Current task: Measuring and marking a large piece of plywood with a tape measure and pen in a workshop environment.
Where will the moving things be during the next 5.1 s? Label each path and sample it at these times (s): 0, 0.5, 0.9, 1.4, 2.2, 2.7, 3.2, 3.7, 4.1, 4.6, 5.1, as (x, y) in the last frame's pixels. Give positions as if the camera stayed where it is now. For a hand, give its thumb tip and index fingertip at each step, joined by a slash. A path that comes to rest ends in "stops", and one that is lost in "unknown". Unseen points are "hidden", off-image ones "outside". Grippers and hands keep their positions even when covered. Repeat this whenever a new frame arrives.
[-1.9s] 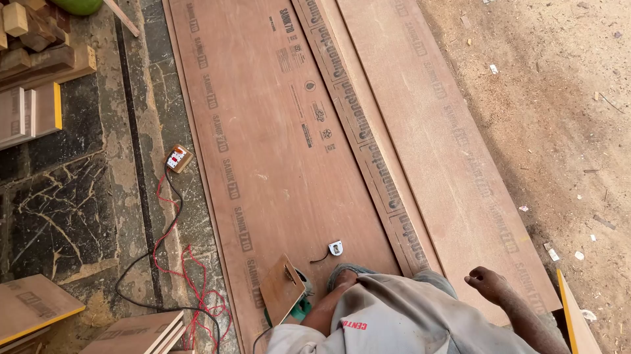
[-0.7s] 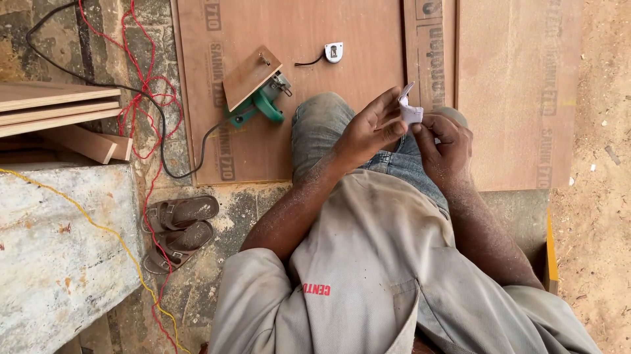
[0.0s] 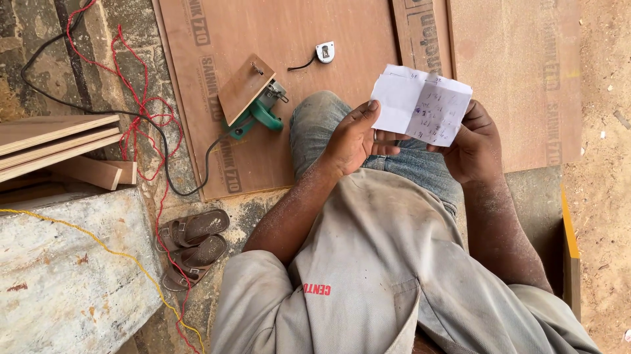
white paper with sketches: (420, 104) (424, 124) (414, 129) (434, 131) (413, 138) (411, 138) (399, 130) (401, 125) (398, 126) stops
left hand: (376, 104)/(394, 105) (346, 103)/(376, 98) (404, 138)/(368, 113) (382, 131)/(369, 119) (394, 125)/(397, 119) (390, 127)/(394, 124) (378, 121)/(381, 118) (379, 117)/(383, 113) (376, 118)/(379, 115) stops
right hand: (450, 118)/(448, 112) (435, 132)/(440, 134) (433, 131)/(442, 127) (457, 125)/(463, 105) (441, 133)/(450, 126) (443, 135)/(451, 128) (494, 162)/(481, 165) (573, 350)/outside (436, 212)/(427, 207) (443, 165)/(450, 137) (432, 168)/(429, 140)

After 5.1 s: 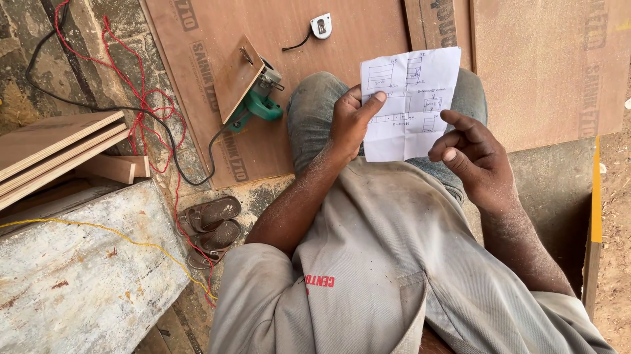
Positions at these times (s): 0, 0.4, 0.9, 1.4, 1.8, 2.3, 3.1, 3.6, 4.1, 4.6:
right hand: (446, 148)/(444, 115) (446, 148)/(445, 114) (456, 139)/(467, 99) (444, 145)/(452, 106) (435, 148)/(441, 111) (432, 151)/(437, 114) (432, 151)/(438, 114) (449, 143)/(463, 102) (446, 145)/(456, 106) (444, 146)/(455, 107)

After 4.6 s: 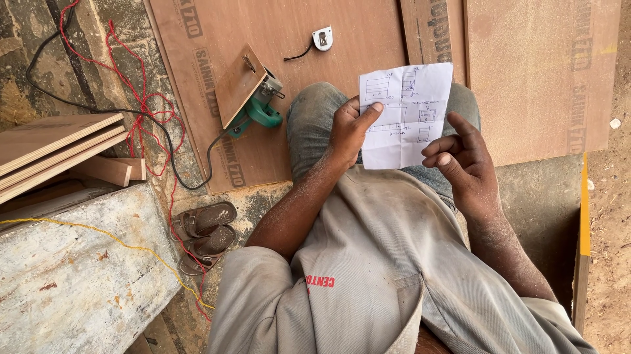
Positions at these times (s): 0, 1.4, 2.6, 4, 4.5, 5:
white paper with sketches: (404, 116) (388, 108) (386, 110) (389, 107) (388, 107) (394, 109)
right hand: (439, 153)/(449, 115) (436, 152)/(444, 114) (437, 148)/(446, 110) (405, 167)/(462, 110) (400, 173)/(439, 115) (401, 176)/(434, 124)

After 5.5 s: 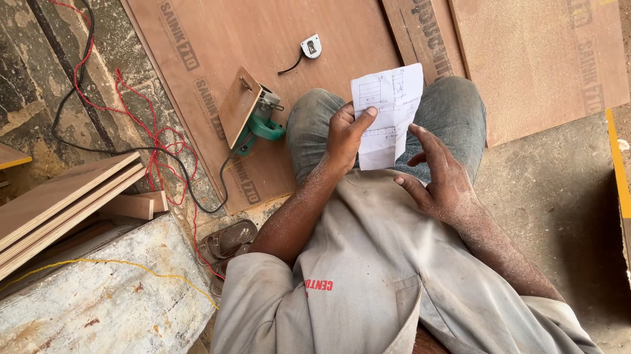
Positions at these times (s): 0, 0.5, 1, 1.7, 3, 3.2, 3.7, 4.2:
left hand: (373, 110)/(378, 106) (374, 111)/(380, 107) (382, 113)/(387, 109) (385, 111)/(391, 107) (378, 110)/(383, 105) (378, 109)/(383, 106) stops
right hand: (396, 180)/(421, 128) (397, 177)/(423, 124) (404, 180)/(431, 126) (407, 178)/(434, 128) (408, 174)/(438, 124) (406, 175)/(434, 125) (404, 175)/(428, 125) (401, 176)/(421, 126)

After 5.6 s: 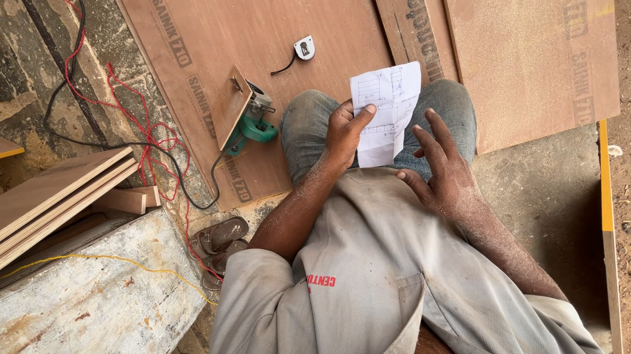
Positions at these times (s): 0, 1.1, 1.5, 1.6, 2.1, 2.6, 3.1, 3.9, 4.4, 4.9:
white paper with sketches: (385, 112) (386, 112) (395, 121) (394, 120) (398, 124) (398, 125) (395, 122) (404, 137) (382, 135) (356, 153)
left hand: (373, 108)/(378, 104) (373, 109)/(379, 104) (375, 113)/(380, 110) (374, 113)/(378, 109) (375, 132)/(376, 114) (372, 130)/(374, 115) (366, 129)/(370, 115) (362, 130)/(365, 110) (377, 128)/(381, 120) (348, 146)/(355, 136)
right hand: (398, 174)/(418, 126) (403, 149)/(430, 108) (416, 126)/(414, 119) (416, 128)/(415, 121) (424, 123)/(422, 119) (424, 125)/(421, 122) (434, 116)/(420, 117) (417, 128)/(416, 124) (393, 132)/(400, 107) (375, 140)/(368, 134)

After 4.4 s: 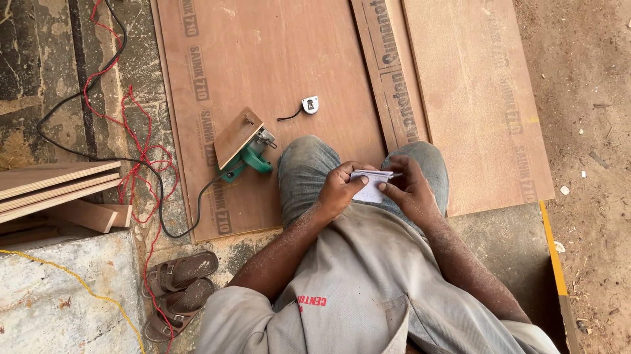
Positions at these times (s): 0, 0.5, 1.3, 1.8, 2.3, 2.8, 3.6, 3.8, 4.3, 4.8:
white paper with sketches: (371, 185) (346, 197) hidden hidden hidden hidden hidden hidden hidden hidden
white tape measure: (310, 104) (310, 104) (310, 104) (310, 104) (310, 104) (310, 104) (332, 119) (340, 110) (331, 150) (338, 156)
left hand: (367, 178)/(371, 172) (340, 189)/(347, 182) (298, 236)/(299, 238) (306, 226)/(307, 225) (319, 216)/(316, 213) (327, 236)/(327, 232) (346, 131)/(345, 115) (348, 117)/(335, 104) (343, 149)/(336, 145) (349, 159)/(341, 153)
right hand: (381, 183)/(389, 164) (364, 188)/(359, 182) (314, 212)/(312, 208) (319, 213)/(313, 210) (331, 221)/(325, 219) (359, 205)/(360, 199) (433, 183)/(440, 182) (436, 178)/(441, 177) (452, 202)/(469, 189) (454, 168)/(462, 160)

